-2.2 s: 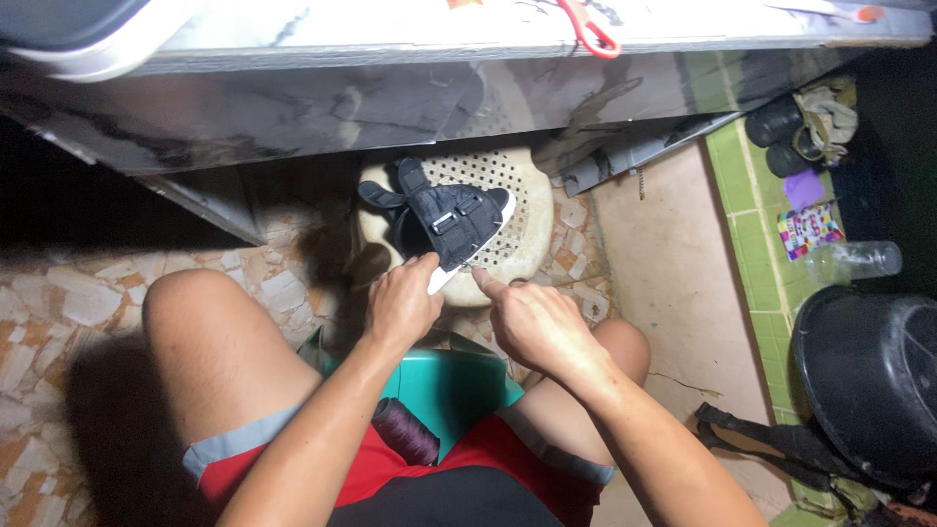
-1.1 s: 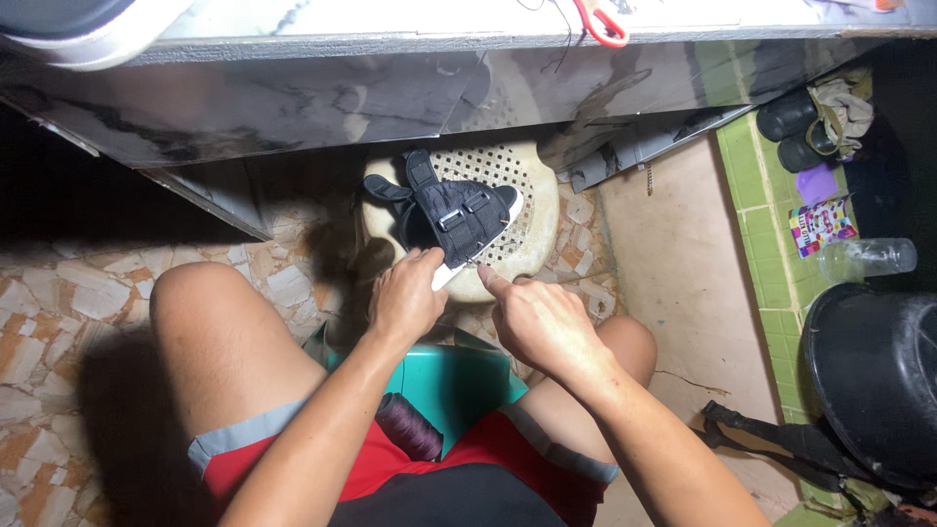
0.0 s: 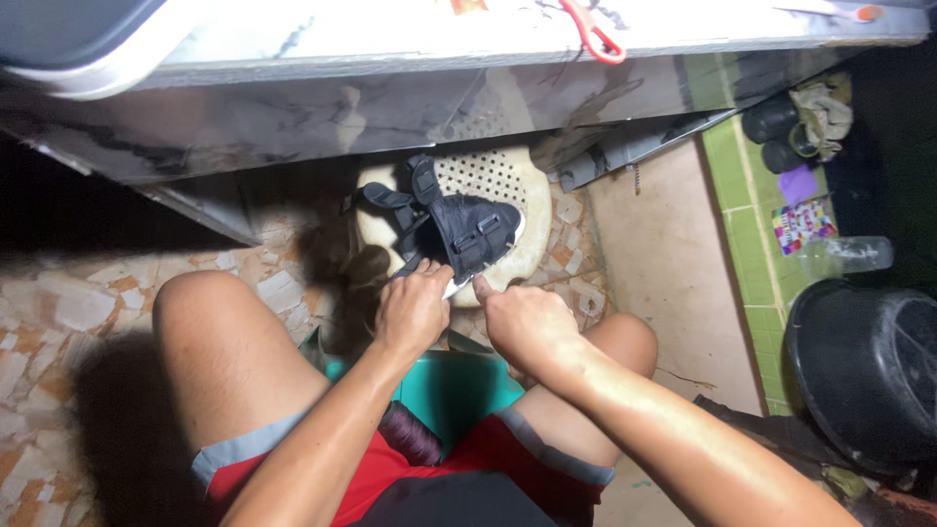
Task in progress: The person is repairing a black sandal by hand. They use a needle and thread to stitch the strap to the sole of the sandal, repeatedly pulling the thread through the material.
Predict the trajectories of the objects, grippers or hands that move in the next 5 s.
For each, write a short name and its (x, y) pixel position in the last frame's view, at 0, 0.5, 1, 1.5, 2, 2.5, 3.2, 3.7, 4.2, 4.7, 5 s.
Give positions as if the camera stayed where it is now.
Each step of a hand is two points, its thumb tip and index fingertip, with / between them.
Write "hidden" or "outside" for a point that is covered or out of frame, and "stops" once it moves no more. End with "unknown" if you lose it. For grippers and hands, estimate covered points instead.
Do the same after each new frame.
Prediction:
black strapped sandal with white sole: (461, 239) (463, 239) (465, 237) (464, 239) (465, 239) (462, 239) (456, 260) (466, 286) (468, 273) (455, 273) (443, 288)
left hand: (441, 298)/(444, 283) (439, 293)/(445, 283) (440, 294)/(445, 284) (439, 294)/(445, 286) (437, 295)/(445, 284) (439, 298)/(445, 288) (458, 323)/(457, 283) (477, 321)/(474, 279) (482, 340)/(484, 276) (448, 310)/(444, 287) (451, 314)/(445, 283)
right hand: (504, 309)/(481, 275) (508, 308)/(481, 274) (509, 314)/(484, 278) (507, 314)/(483, 278) (502, 314)/(477, 277) (488, 298)/(469, 269) (497, 292)/(498, 281) (496, 299)/(485, 290) (489, 296)/(482, 290) (490, 285)/(495, 299) (479, 296)/(489, 308)

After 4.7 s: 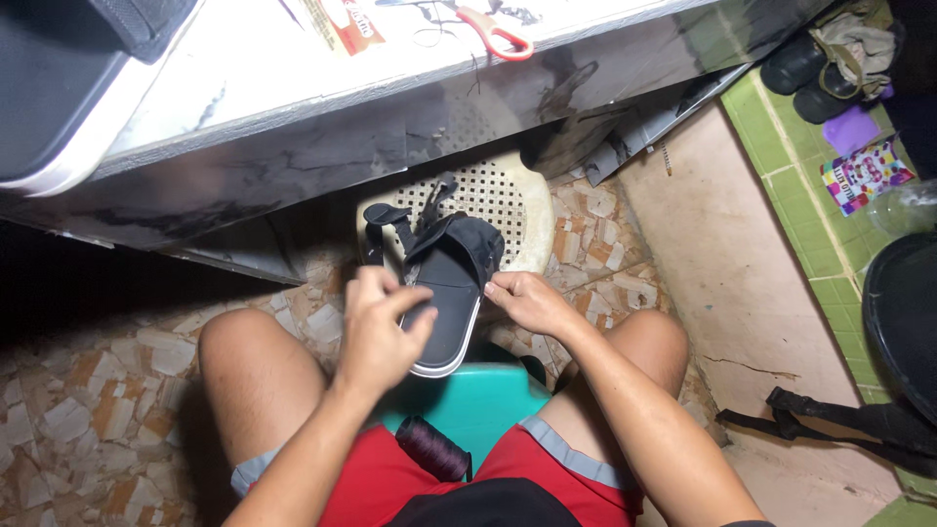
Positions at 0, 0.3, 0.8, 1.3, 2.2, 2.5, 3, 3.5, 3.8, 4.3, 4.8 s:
black strapped sandal with white sole: (451, 281) (435, 297) (438, 292) (434, 286) (433, 294) (436, 297) (442, 295) (443, 298) (442, 297) (443, 308) (447, 305)
wooden-handled stitching awl: hidden hidden (481, 304) (480, 302) (476, 314) (479, 313) (484, 316) (485, 311) (486, 311) (488, 322) (489, 320)
left hand: (430, 318)/(424, 297) (443, 321)/(439, 292) (427, 300)/(442, 276) (448, 305)/(441, 277) (435, 305)/(438, 278) (436, 309)/(436, 282) (450, 303)/(444, 278) (451, 307)/(445, 284) (450, 303)/(445, 282) (448, 311)/(448, 290) (453, 311)/(452, 292)
right hand: (485, 289)/(495, 302) (474, 300)/(490, 310) (486, 308)/(472, 296) (481, 306)/(469, 297) (488, 317)/(463, 305) (495, 319)/(467, 303) (489, 314)/(481, 326) (491, 315)/(479, 299) (489, 311)/(478, 299) (496, 326)/(481, 317) (493, 322)/(483, 326)

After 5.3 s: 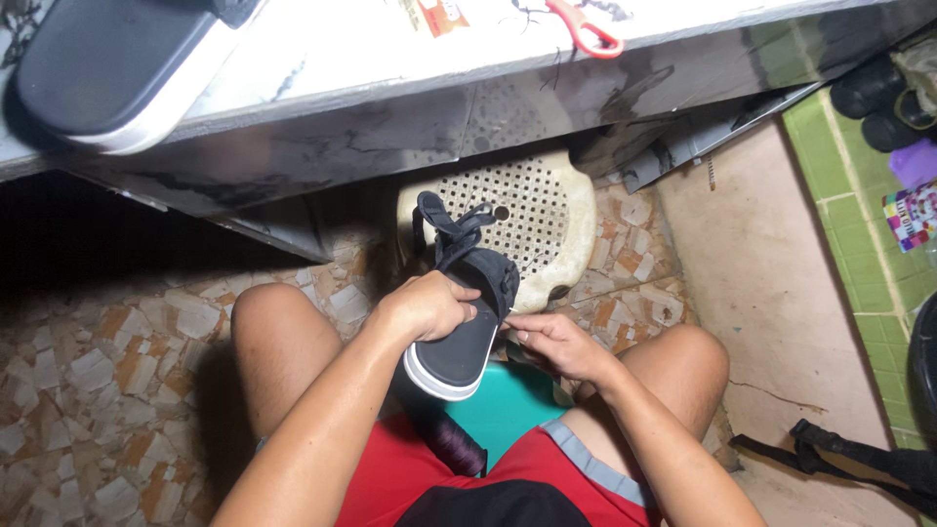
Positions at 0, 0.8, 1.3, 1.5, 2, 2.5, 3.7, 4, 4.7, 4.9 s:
black strapped sandal with white sole: (471, 307) (484, 305) (481, 303) (478, 302) (480, 300) (477, 301) (472, 299) (466, 297) (471, 289) (475, 285)
wooden-handled stitching awl: (511, 329) (524, 325) (520, 322) (519, 322) (519, 318) (515, 318) (513, 311) (505, 306) (507, 305) (510, 300)
left hand: (472, 316)/(475, 295) (490, 310)/(489, 291) (487, 313)/(486, 293) (487, 312)/(484, 294) (488, 310)/(486, 291) (481, 313)/(480, 293) (478, 306)/(477, 288) (472, 303)/(472, 287) (421, 325)/(418, 315) (405, 333)/(403, 328)
right hand: (520, 335)/(497, 325) (528, 326)/(517, 332) (524, 322)/(513, 316) (520, 324)/(507, 325) (518, 319)/(504, 326) (514, 318)/(513, 332) (513, 317)/(518, 311) (504, 312)/(514, 305) (506, 310)/(513, 312) (510, 306)/(516, 308)

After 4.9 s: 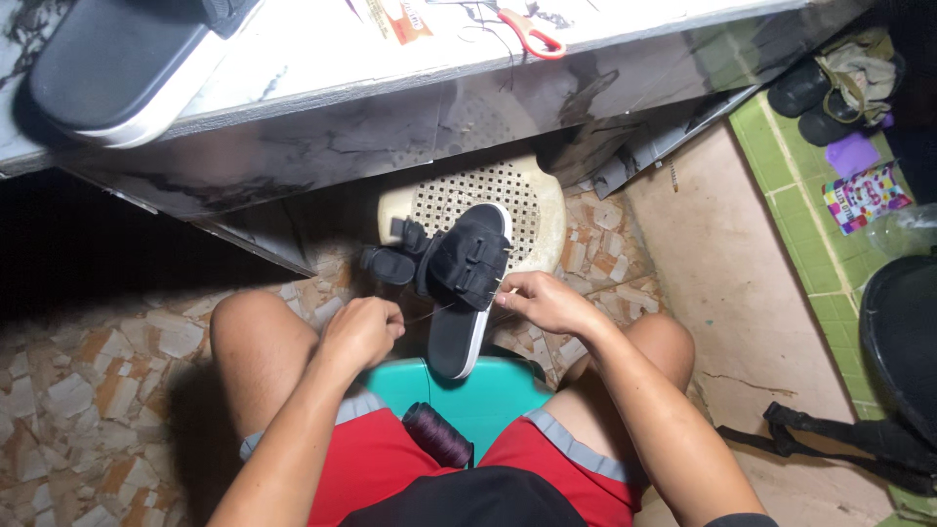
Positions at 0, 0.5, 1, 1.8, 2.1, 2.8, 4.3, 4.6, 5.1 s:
wooden-handled stitching awl: (499, 294) (508, 286) (511, 286) (508, 282) (502, 281) (499, 283) (500, 282) (503, 280) (522, 287)
dark sewing thread: (420, 316) (428, 353) (436, 389) (440, 390) (431, 386) hidden hidden hidden (429, 386)
left hand: (400, 327)/(398, 323) (464, 309)/(460, 283) (465, 305)/(459, 304) (456, 275)/(457, 293) (452, 272)/(463, 274) (457, 275)/(466, 275) (456, 283)/(463, 270) (463, 281)/(464, 277) (465, 281)/(466, 276)
right hand: (499, 299)/(505, 303) (507, 288)/(509, 293) (506, 292)/(506, 290) (506, 286)/(509, 286) (498, 286)/(506, 292) (493, 287)/(504, 296) (487, 284)/(506, 292) (493, 280)/(501, 282) (495, 279)/(506, 284)

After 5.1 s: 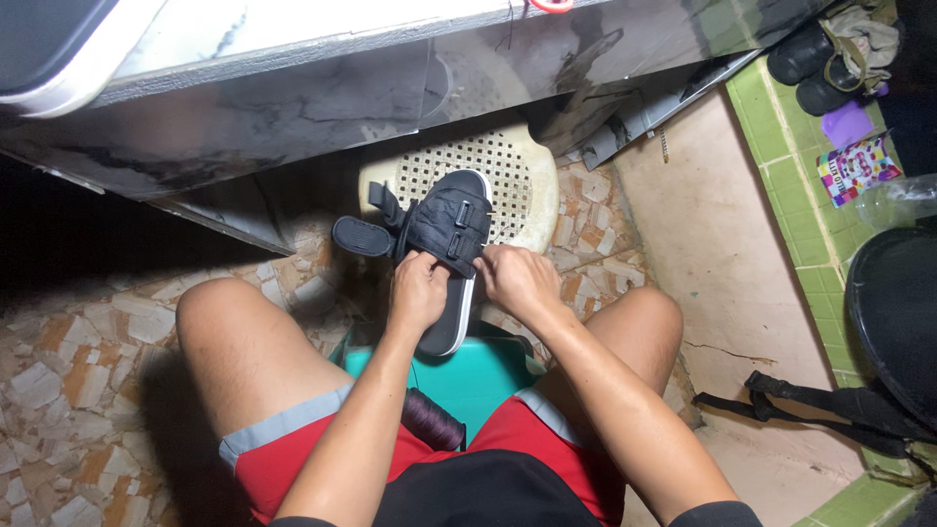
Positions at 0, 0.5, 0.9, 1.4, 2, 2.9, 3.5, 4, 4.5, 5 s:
black strapped sandal with white sole: (449, 247) (446, 245) (451, 246) (450, 246) (445, 246) (440, 242) (429, 238) (413, 235) stops
wooden-handled stitching awl: (506, 269) (526, 276) (528, 277) (532, 282) (530, 283) (523, 279) (473, 246) (458, 252) (465, 241) (458, 249)
dark sewing thread: (413, 375) (412, 372) (413, 373) (412, 374) (413, 374) (412, 371) (415, 368) (452, 249) (455, 240) (443, 246)
left hand: (447, 263)/(447, 258) (449, 264)/(449, 260) (456, 267)/(459, 259) (456, 268)/(460, 262) (450, 265)/(457, 258) (448, 259)/(450, 252) (422, 255)/(422, 252) (454, 271)/(443, 232) (446, 264)/(440, 228) (433, 245)/(433, 239)
right hand: (477, 261)/(489, 266) (482, 263)/(491, 267) (480, 262)/(488, 264) (483, 262)/(487, 266) (478, 262)/(480, 265) (475, 257)/(477, 259) (473, 244)/(467, 255) (458, 249)/(453, 259) (470, 243)/(464, 249) (456, 255)/(452, 211)

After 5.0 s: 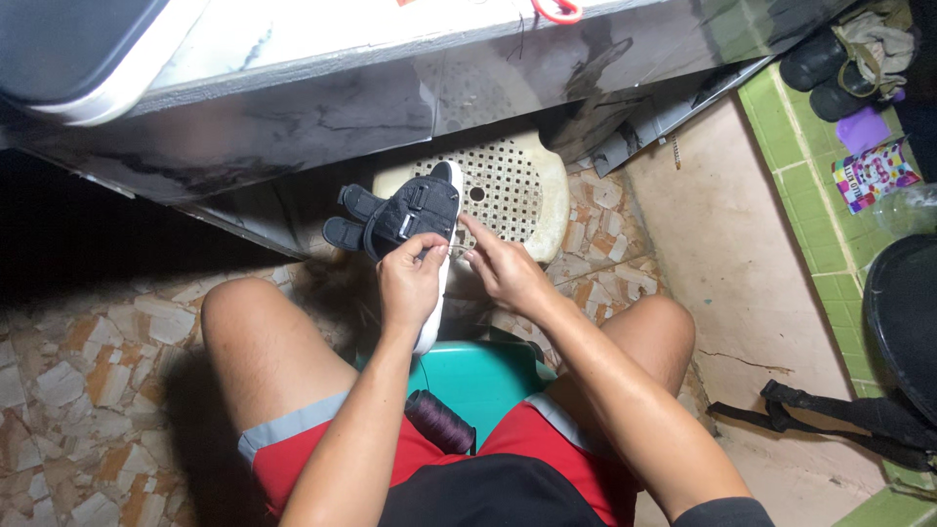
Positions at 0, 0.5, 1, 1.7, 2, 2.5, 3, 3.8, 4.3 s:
wooden-handled stitching awl: (467, 250) (473, 256) (524, 194) (519, 203) stops
right hand: (465, 256)/(462, 214) (479, 268)/(471, 197) (478, 248)/(477, 230) (463, 271)/(466, 246) (451, 254)/(454, 242) (464, 241)/(462, 246) (467, 229)/(466, 241) (465, 253)/(473, 270) (461, 249)/(464, 271)

